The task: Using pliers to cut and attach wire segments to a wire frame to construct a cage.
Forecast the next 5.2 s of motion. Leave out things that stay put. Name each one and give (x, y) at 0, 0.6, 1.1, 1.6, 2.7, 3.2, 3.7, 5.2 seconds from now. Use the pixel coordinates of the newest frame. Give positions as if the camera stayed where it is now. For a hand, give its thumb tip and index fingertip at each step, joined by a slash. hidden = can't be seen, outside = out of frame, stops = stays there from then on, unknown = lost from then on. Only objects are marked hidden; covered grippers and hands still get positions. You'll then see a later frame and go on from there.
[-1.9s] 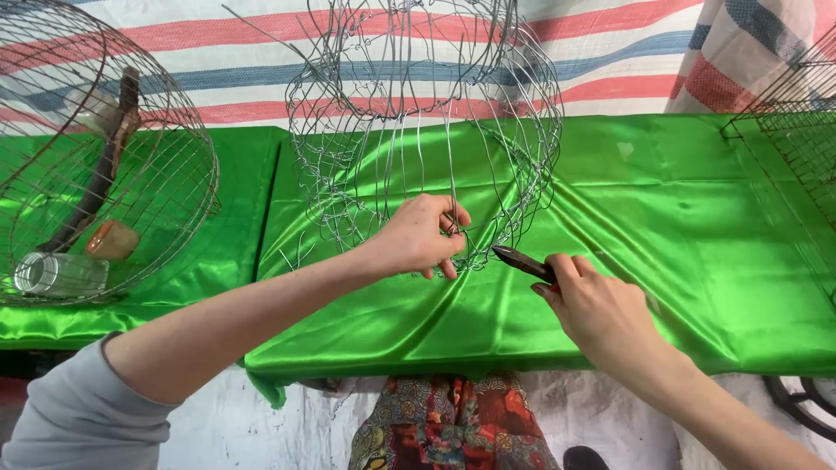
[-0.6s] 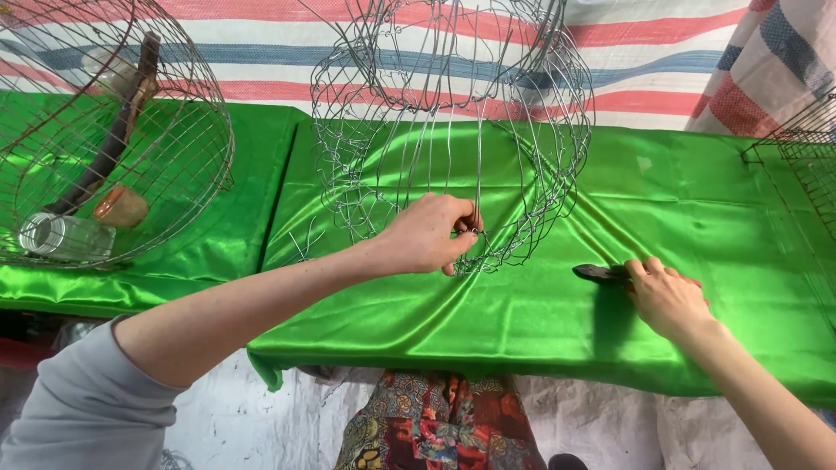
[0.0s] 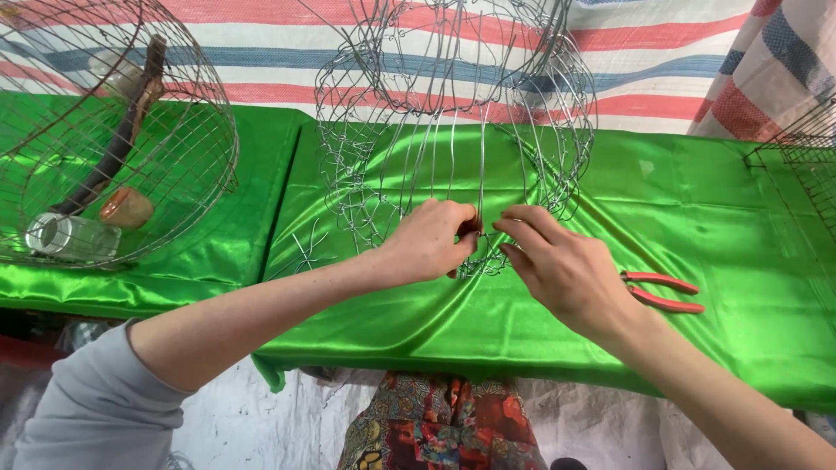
left hand: (472, 233)/(478, 240) (471, 232)/(474, 246) (467, 233)/(475, 242) (467, 234)/(469, 245) (459, 245)/(469, 238) (465, 242)/(474, 236) (430, 204)/(448, 199) (473, 211)/(471, 230)
right hand: (510, 246)/(503, 231) (495, 247)/(503, 239) (500, 249)/(504, 240) (505, 243)/(504, 230) (537, 232)/(531, 214) (542, 233)/(525, 215) (546, 210)/(542, 197) (496, 229)/(503, 225)

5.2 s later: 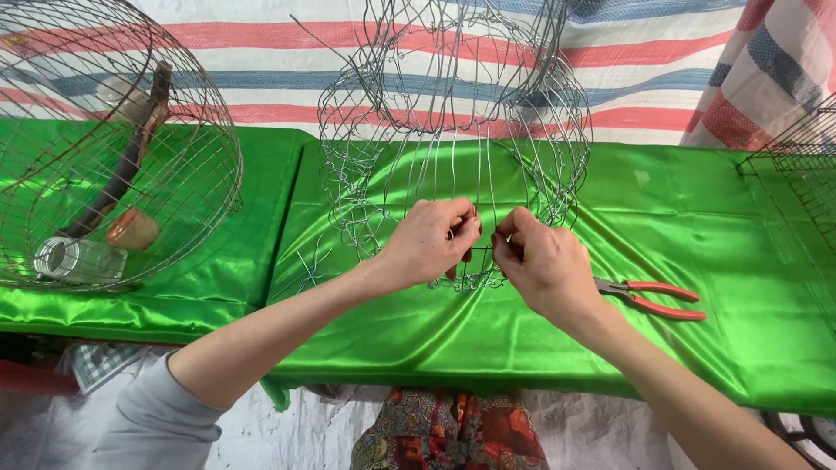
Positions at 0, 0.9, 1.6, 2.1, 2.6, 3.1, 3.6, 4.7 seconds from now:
left hand: (474, 226)/(473, 244) (480, 233)/(477, 246) (483, 240)/(472, 264) (478, 236)/(458, 268) (479, 236)/(456, 270) (478, 235)/(457, 270) (478, 246)/(471, 258) (423, 279)/(422, 282)
right hand: (497, 243)/(504, 239) (502, 241)/(503, 242) (496, 232)/(498, 223) (487, 209)/(500, 202) (501, 204)/(499, 181) (513, 205)/(502, 175) (547, 226)/(534, 209) (530, 277)/(530, 268)

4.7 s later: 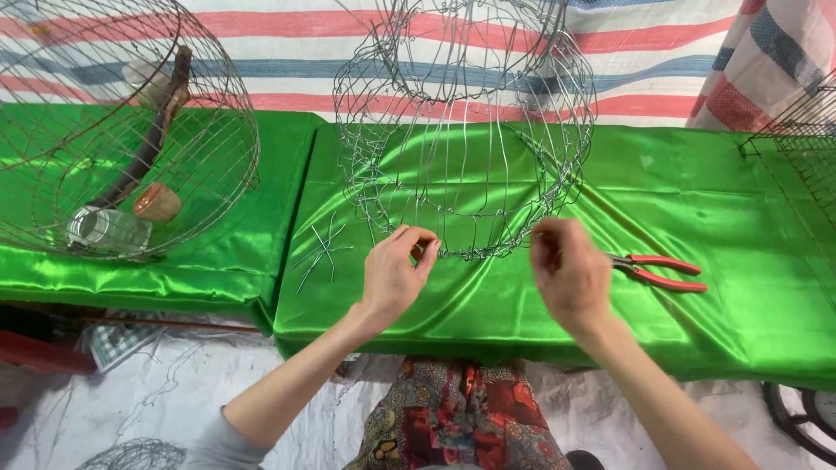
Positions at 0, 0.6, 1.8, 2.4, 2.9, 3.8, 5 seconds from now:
left hand: (435, 244)/(434, 246) (414, 222)/(418, 209) (439, 224)/(450, 214) (437, 221)/(440, 224) (435, 221)/(440, 224) (441, 264)/(440, 251) (445, 265)/(441, 254)
right hand: (537, 242)/(537, 233) (486, 235)/(480, 218) (578, 181)/(573, 164) (576, 184)/(570, 169) (582, 197)/(584, 172) (455, 229)/(468, 212) (446, 224)/(475, 228)

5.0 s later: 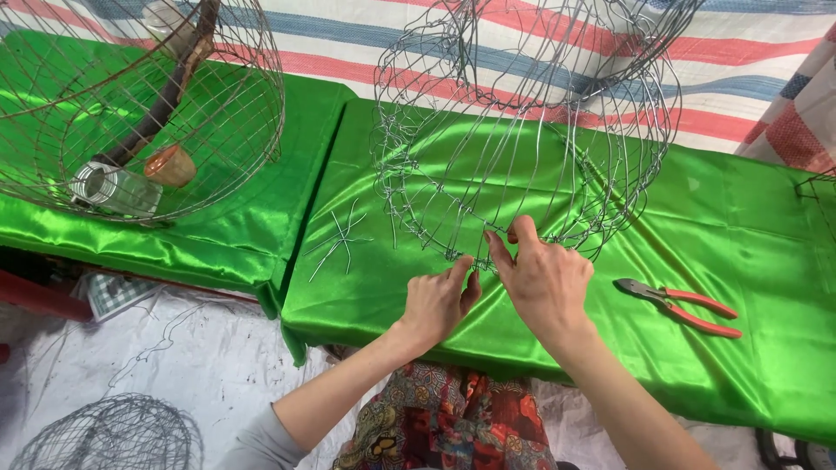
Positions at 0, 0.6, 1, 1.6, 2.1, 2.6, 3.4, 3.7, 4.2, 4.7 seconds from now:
left hand: (475, 277)/(473, 264) (449, 268)/(454, 258) (461, 248)/(468, 230) (471, 238)/(469, 216) (467, 239)/(478, 225) (452, 259)/(434, 232) (453, 260)/(461, 260) (451, 258)/(459, 259) (448, 258)/(456, 261) (453, 265)/(459, 261)
right hand: (488, 237)/(517, 245) (498, 240)/(520, 244) (496, 238)/(519, 246) (498, 241)/(518, 245) (502, 237)/(520, 246) (500, 238)/(521, 248) (501, 237)/(520, 248) (502, 237)/(522, 247) (503, 236)/(520, 248) (502, 250)/(519, 224)

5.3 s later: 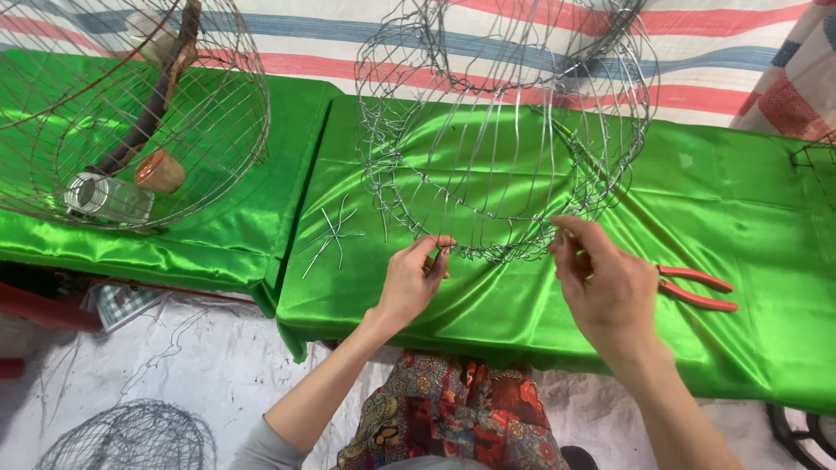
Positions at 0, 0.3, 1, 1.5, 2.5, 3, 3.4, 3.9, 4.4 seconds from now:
right hand: (558, 250)/(552, 233) (510, 275)/(520, 265) (489, 235)/(507, 207) (482, 232)/(502, 213) (498, 232)/(509, 212) (533, 253)/(544, 230) (545, 236)/(592, 215) (541, 214)/(585, 195) (549, 217)/(603, 198)

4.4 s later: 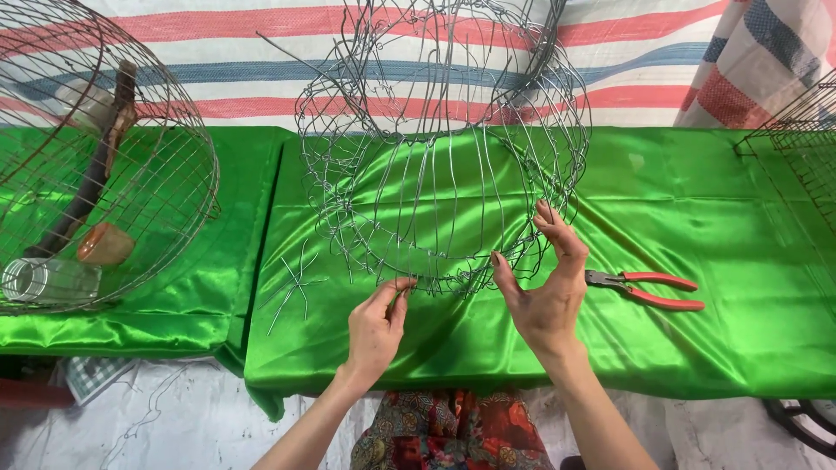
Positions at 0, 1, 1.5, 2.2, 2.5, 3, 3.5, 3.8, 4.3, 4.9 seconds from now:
unfinished silver wire cage frame: (443, 144) (438, 141) (443, 135) (440, 133) (440, 131) (439, 132) (425, 124) (425, 124) (431, 129) (424, 133)
left hand: (402, 296)/(415, 288) (465, 290)/(468, 280) (465, 277)/(465, 275) (458, 273)/(459, 284) (455, 273)/(456, 284) (456, 274)/(455, 271) (451, 273)/(444, 261) (448, 275)/(444, 270) stops
right hand: (499, 250)/(544, 228) (564, 260)/(573, 243) (494, 274)/(499, 264) (485, 271)/(487, 265) (488, 274)/(494, 264) (443, 279)/(417, 273) (438, 267)/(396, 258) (428, 257)/(401, 250) (422, 214)/(411, 218) (417, 222)/(420, 218)

